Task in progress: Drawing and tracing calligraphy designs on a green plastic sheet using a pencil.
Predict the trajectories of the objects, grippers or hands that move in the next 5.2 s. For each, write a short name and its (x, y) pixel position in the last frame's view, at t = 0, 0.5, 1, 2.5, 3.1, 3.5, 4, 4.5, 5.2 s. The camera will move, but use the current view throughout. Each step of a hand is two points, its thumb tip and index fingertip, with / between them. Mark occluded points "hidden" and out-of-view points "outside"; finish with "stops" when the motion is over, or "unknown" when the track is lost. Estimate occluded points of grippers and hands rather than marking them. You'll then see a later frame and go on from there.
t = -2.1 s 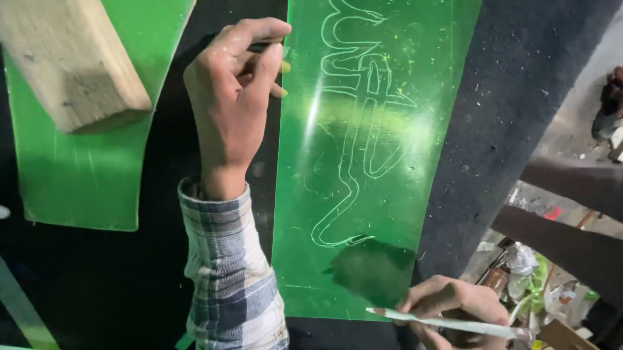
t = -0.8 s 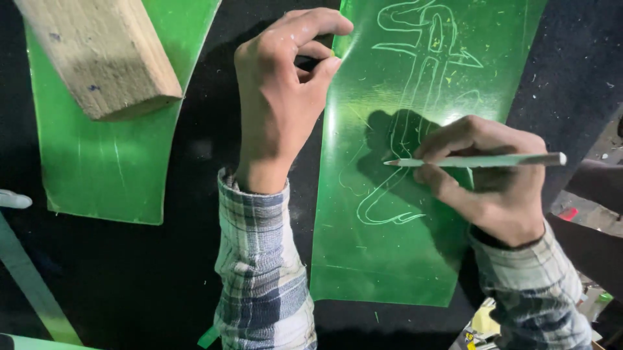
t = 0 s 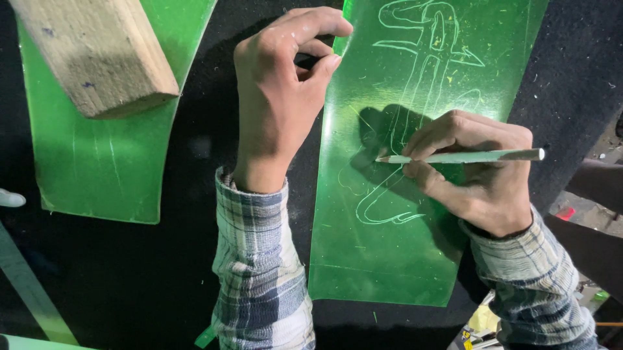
white pencil: (461, 157) (467, 163) (467, 164) (453, 165) (496, 160) (470, 150) (468, 150) (466, 150) (447, 153)
left hand: (339, 48)/(346, 23) (338, 44)/(345, 25) (338, 44)/(345, 29) (332, 46)/(342, 32) (329, 45)/(338, 32) (329, 47)/(340, 32) (331, 47)/(333, 37) (331, 45)/(318, 28) (328, 43)/(311, 27)
right hand: (414, 163)/(422, 159) (422, 169)/(426, 165) (422, 172)/(425, 167) (405, 172)/(413, 167) (449, 165)/(451, 155) (423, 149)/(433, 140) (419, 142)/(433, 135) (412, 140)/(428, 137) (400, 148)/(409, 135)

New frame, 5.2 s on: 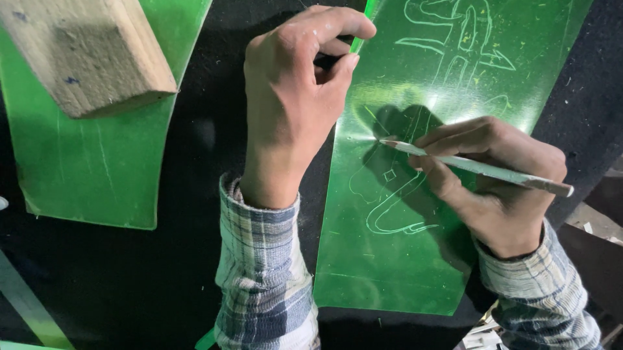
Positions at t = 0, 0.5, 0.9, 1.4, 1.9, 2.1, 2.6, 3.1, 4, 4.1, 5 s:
white pencil: (477, 167) (471, 173) (475, 173) (470, 174) (490, 164) (494, 162) (489, 165) (491, 166) (505, 161) (509, 160) (475, 232)
left hand: (361, 40)/(350, 22) (354, 44)/(358, 25) (348, 48)/(357, 30) (357, 48)/(357, 32) (352, 48)/(354, 38) (352, 49)/(352, 34) (359, 46)/(354, 37) (363, 47)/(348, 32) (359, 46)/(339, 31) (356, 47)/(341, 30) (357, 62)/(364, 36)
right hand: (426, 158)/(437, 145) (421, 164)/(431, 155) (426, 163)/(434, 155) (422, 165)/(431, 158) (437, 161)/(448, 154) (441, 156)/(452, 151) (438, 153)/(451, 148) (438, 155)/(454, 149) (458, 149)/(468, 147) (464, 148)/(473, 146) unknown

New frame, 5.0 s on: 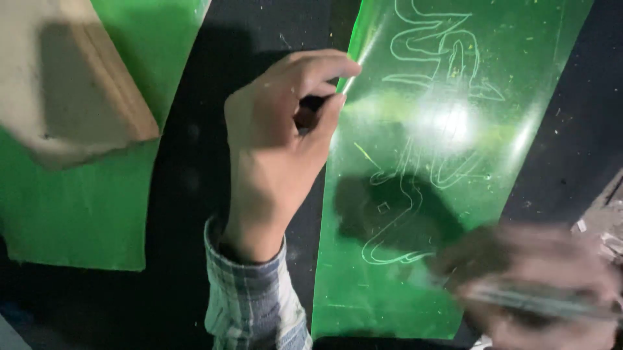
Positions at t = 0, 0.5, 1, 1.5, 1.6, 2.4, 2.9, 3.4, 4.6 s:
white pencil: (475, 266) (459, 298) (515, 216) (495, 125) (498, 126) (492, 134) (493, 145) (495, 157) (497, 146)
left hand: (343, 88)/(346, 65) (347, 86)/(350, 58) (348, 87)/(348, 51) (344, 89)/(346, 52) (347, 89)/(350, 51) (348, 89)/(351, 52) (348, 91)/(351, 54) (345, 94)/(350, 61) (343, 95)/(350, 61)

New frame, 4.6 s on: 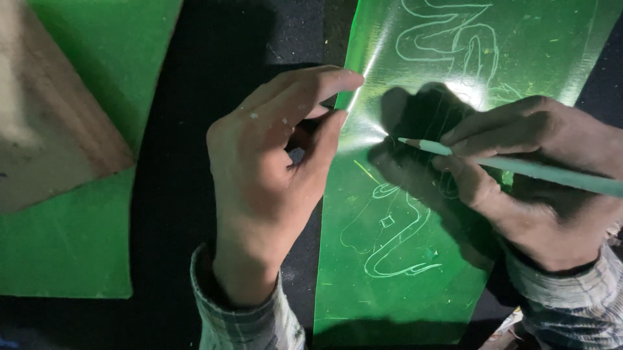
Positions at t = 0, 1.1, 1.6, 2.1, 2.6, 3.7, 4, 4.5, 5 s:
white pencil: (514, 165) (523, 160) (520, 156) (525, 145) (524, 153) (517, 149) (516, 149) (512, 154) (509, 152)
right hand: (449, 155)/(469, 146) (466, 147)/(485, 145) (460, 150)/(477, 147) (477, 140)/(495, 136) (465, 143)/(486, 144) (464, 136)/(475, 131) (456, 136)/(468, 137) (452, 143)/(473, 142) (444, 138)/(465, 136)

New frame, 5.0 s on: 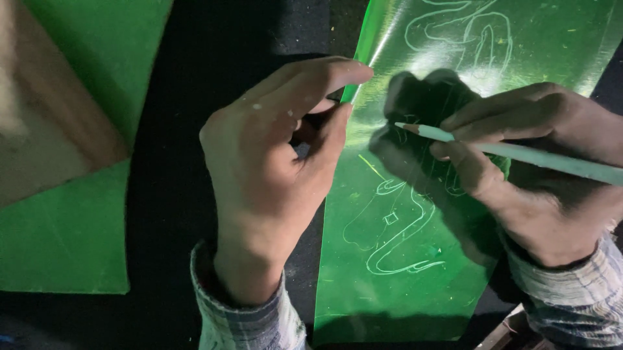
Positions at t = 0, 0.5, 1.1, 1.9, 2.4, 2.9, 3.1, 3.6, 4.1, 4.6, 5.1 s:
white pencil: (512, 152) (536, 135) (558, 136) outside (619, 259) (607, 250) (606, 247) (601, 251) (605, 254) (612, 248) (600, 238)
left hand: (349, 98)/(357, 77) (346, 101)/(354, 70) (335, 102)/(345, 74) (336, 131)/(336, 80) (346, 127)/(349, 75) (349, 123)/(349, 75) (347, 121)/(347, 71) (346, 122)/(346, 72) (338, 120)/(335, 79) stops
right hand: (447, 137)/(468, 136) (522, 139)/(517, 125) (554, 134)/(548, 115) (571, 210)/(581, 210) (549, 217)/(568, 217) (538, 210)/(554, 208) (536, 211)/(551, 208) (526, 215)/(540, 214) (524, 215)/(531, 212) (540, 212)/(552, 215) (533, 206)/(548, 211)

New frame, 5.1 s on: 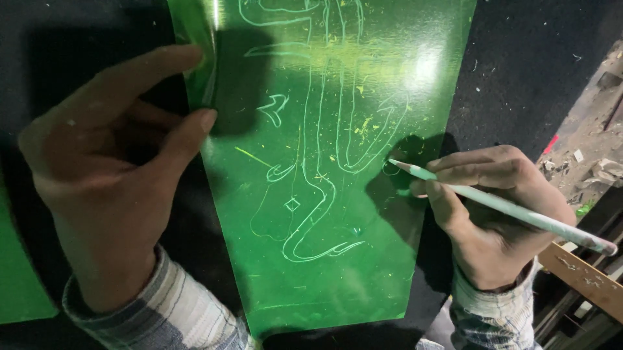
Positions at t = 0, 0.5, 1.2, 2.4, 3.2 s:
white pencil: (502, 205) (510, 205) (506, 212) (499, 209) (516, 239)
left hand: (209, 112)/(180, 60) (199, 111)/(167, 59) (191, 109)/(157, 61) (192, 115)/(159, 68) (159, 96)/(165, 65)
right hand: (441, 176)/(458, 179) (450, 173)/(466, 173) (445, 175)/(462, 178) (443, 174)/(457, 176) (461, 223)/(490, 211)

